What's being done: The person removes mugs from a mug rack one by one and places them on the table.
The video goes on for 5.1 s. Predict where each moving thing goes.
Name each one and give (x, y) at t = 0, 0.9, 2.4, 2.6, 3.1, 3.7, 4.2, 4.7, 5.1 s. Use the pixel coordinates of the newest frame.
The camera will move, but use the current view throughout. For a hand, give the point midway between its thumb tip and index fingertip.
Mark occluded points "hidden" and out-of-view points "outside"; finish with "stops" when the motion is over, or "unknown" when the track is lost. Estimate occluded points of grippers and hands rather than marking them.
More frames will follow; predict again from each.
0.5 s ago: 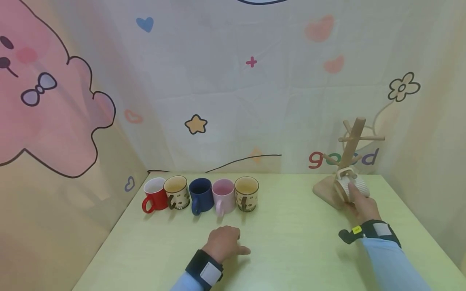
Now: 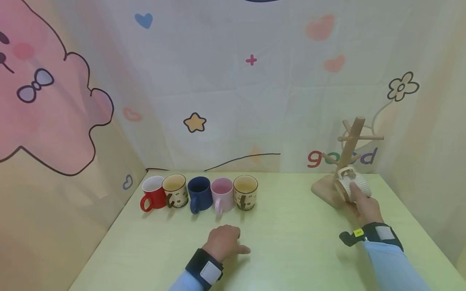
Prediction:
white ribbed mug: (353, 185) (360, 189) (305, 209) (296, 214) (279, 225) (273, 225) (274, 226) stops
left hand: (246, 240) (247, 240) (252, 238) (255, 237) (261, 238) (265, 238) (267, 238) (268, 235) (268, 234)
right hand: (352, 184) (356, 187) (306, 202) (298, 207) (280, 219) (276, 221) (277, 222) stops

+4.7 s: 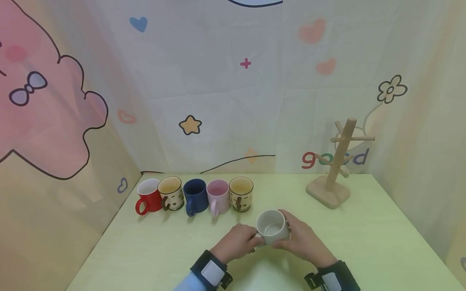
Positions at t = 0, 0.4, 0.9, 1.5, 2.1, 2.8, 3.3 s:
white ribbed mug: (272, 227) (274, 227) (273, 223) (269, 212) (269, 201) (266, 199) (265, 198)
left hand: (264, 236) (264, 234) (265, 230) (265, 218) (267, 207) stops
right hand: (275, 222) (276, 221) (280, 218) (297, 227) (299, 230) stops

